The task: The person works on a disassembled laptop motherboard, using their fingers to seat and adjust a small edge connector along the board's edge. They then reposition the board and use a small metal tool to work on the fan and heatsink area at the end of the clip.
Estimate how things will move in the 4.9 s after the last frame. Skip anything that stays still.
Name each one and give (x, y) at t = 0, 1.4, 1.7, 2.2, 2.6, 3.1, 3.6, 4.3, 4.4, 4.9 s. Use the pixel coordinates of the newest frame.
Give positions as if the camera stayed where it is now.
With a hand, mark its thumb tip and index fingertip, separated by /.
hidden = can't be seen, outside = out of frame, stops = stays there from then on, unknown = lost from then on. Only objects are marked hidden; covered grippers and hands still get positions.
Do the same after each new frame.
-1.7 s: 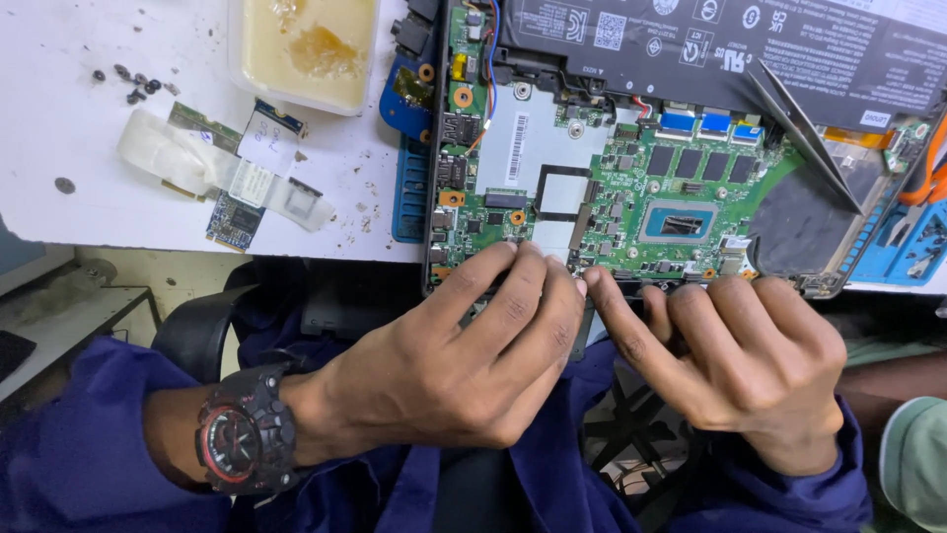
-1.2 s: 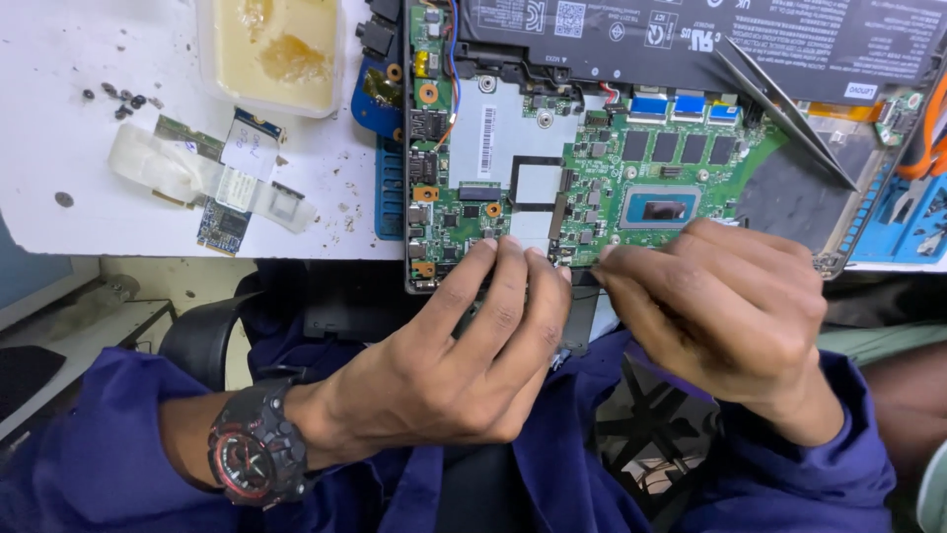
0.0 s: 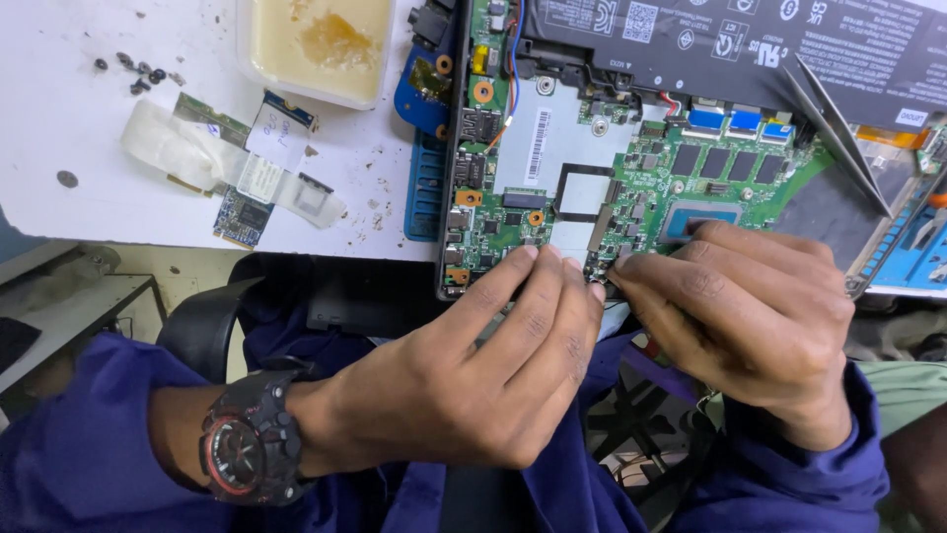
left hand: (590, 336)/(588, 286) (577, 352)/(585, 277) (574, 349)/(587, 280) (575, 382)/(601, 291) (570, 392)/(596, 297) (571, 384)/(588, 295) (561, 376)/(585, 304) (568, 373)/(593, 295) (568, 371)/(592, 294) (572, 360)/(596, 285)
right hand: (619, 275)/(627, 263) (619, 266)/(636, 267) (621, 268)/(640, 271) (613, 276)/(639, 279) (618, 275)/(640, 280) (604, 280)/(627, 279) stops

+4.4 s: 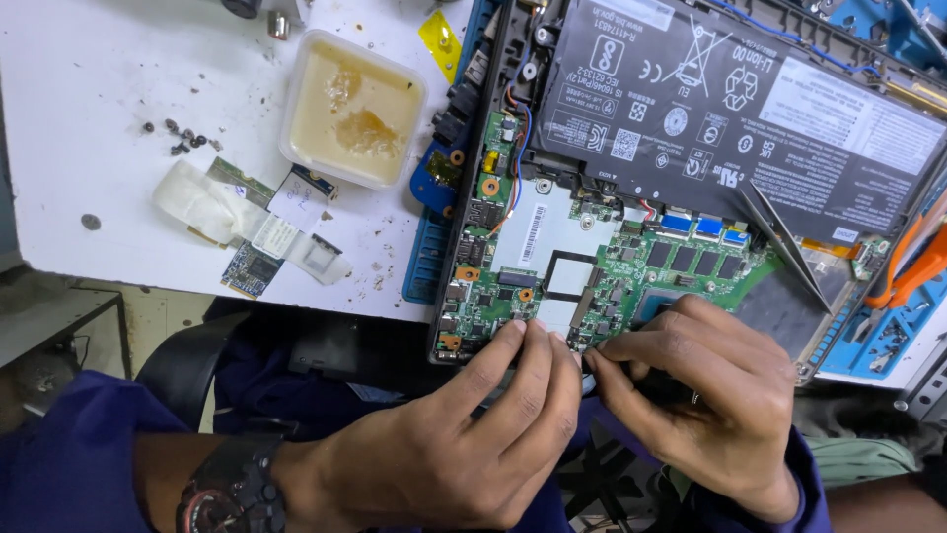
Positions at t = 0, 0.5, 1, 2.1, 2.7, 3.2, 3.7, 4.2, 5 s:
left hand: (546, 440)/(573, 365) (551, 430)/(576, 358) (546, 481)/(570, 364) (544, 411)/(567, 344) (528, 440)/(559, 351) (509, 448)/(537, 347) (481, 442)/(521, 357) (472, 453)/(528, 366) (524, 447)/(552, 361)
right hand: (585, 354)/(603, 353) (587, 351)/(604, 355) (583, 345)/(599, 353) (579, 344)/(600, 348) (573, 337)/(592, 345) (567, 338)/(586, 345) (557, 336)/(567, 359) (553, 379)/(556, 370) (567, 392)/(562, 370)

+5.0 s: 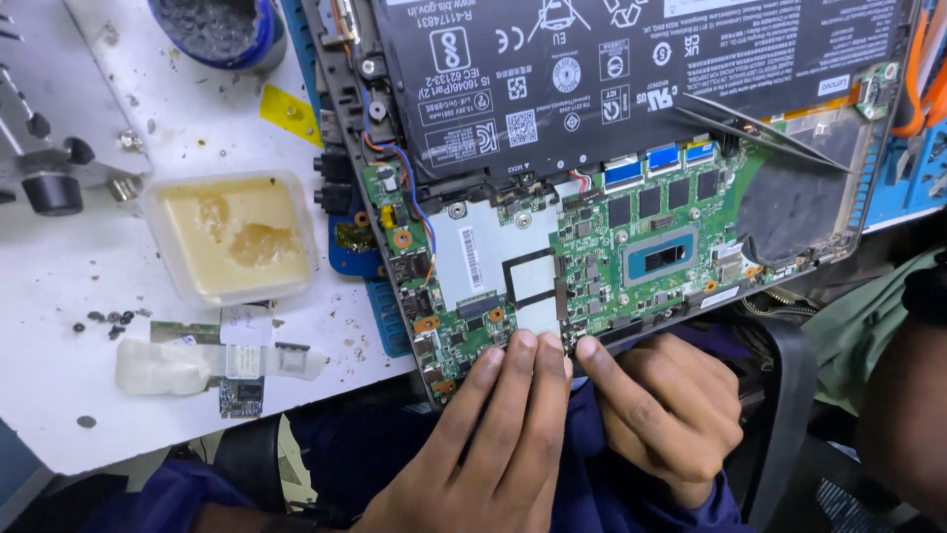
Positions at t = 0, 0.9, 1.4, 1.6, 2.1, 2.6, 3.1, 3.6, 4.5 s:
open laptop with exposed motherboard and battery: (661, 152) (661, 152) (661, 152) (661, 152) (661, 152) (661, 152) (639, 159) (639, 161) (647, 162)
left hand: (564, 448)/(566, 347) (557, 378)/(563, 343) (562, 412)/(557, 347) (564, 389)/(562, 340) (566, 388)/(565, 344) (568, 388)/(567, 340) (593, 360)/(568, 370) (584, 337)/(565, 358) (582, 369)/(569, 368)
right hand: (599, 361)/(585, 343) (631, 349)/(587, 336) (638, 369)/(587, 342) (627, 371)/(585, 339) (614, 348)/(572, 344) (622, 338)/(570, 333) (622, 353)/(576, 348) (621, 346)/(577, 339) (665, 319)/(645, 322)

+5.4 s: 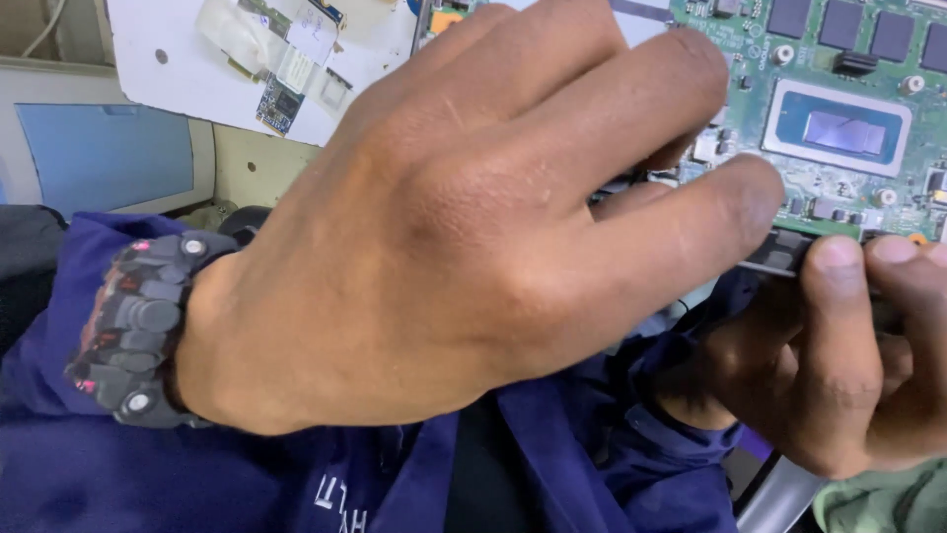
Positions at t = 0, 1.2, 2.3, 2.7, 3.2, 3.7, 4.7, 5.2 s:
open laptop with exposed motherboard and battery: (858, 15) (775, 125) (742, 70) (749, 66) (757, 66) (760, 8) outside outside
left hand: (578, 126)/(564, 190) (562, 250)/(553, 245) (635, 86)/(647, 101) (587, 97)/(622, 113) (609, 128)/(586, 136) (595, 110)/(587, 142) (565, 94)/(578, 124) (578, 124)/(564, 164)
right hand: (850, 261)/(832, 255) (684, 453)/(799, 328) (681, 346)/(695, 335) (704, 334)/(701, 330) (720, 316)/(722, 311) (666, 293)/(615, 287) (633, 232)/(603, 245) (632, 223)/(600, 231)

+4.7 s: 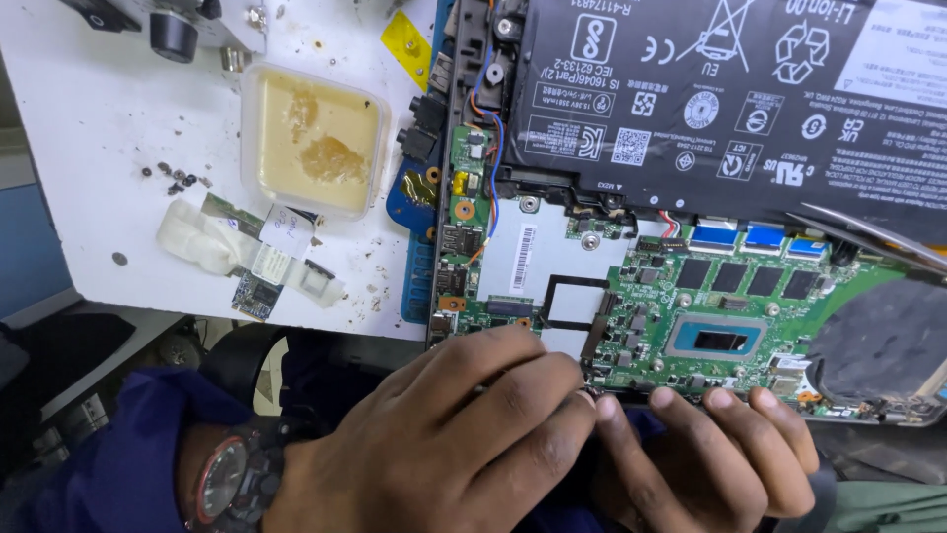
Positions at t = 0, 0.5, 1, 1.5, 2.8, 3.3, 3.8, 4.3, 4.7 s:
left hand: (567, 430)/(578, 405) (577, 428)/(565, 411) (572, 461)/(578, 398) (548, 462)/(576, 388) (570, 444)/(590, 385) (588, 411)/(581, 374) (556, 447)/(586, 386) (533, 453)/(567, 386) (553, 447)/(572, 392)
right hand: (621, 415)/(596, 407) (620, 416)/(594, 398) (625, 382)/(645, 380) (605, 381)/(631, 372) (607, 377)/(633, 380) (600, 377)/(624, 377) (608, 375)/(629, 384) (603, 391)/(621, 380) (617, 396)/(636, 388)

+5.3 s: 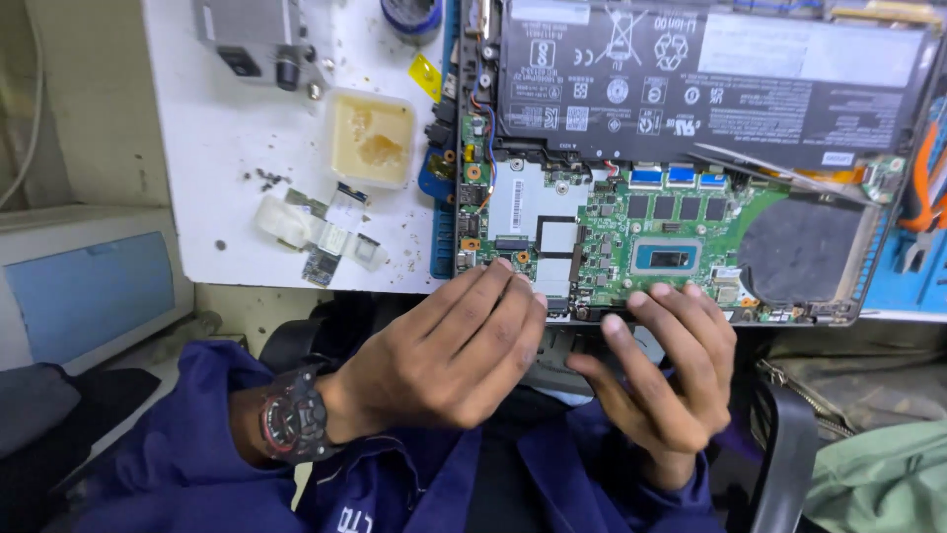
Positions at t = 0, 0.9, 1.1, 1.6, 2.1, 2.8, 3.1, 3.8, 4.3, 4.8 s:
left hand: (542, 326)/(537, 301) (483, 333)/(487, 325) (486, 342)/(494, 325) (494, 341)/(505, 317) (480, 332)/(497, 302) (469, 332)/(493, 305) (475, 329)/(498, 296) (492, 364)/(514, 340) (494, 356)/(512, 327) (496, 359)/(510, 335)
right hand: (574, 356)/(608, 324) (556, 358)/(564, 362) (572, 323)/(573, 332) (583, 366)/(585, 351) (604, 380)/(605, 374) (523, 341)/(531, 300) (531, 328)/(526, 291) (574, 316)/(582, 318) (588, 314)/(582, 301) (584, 328)/(590, 319)

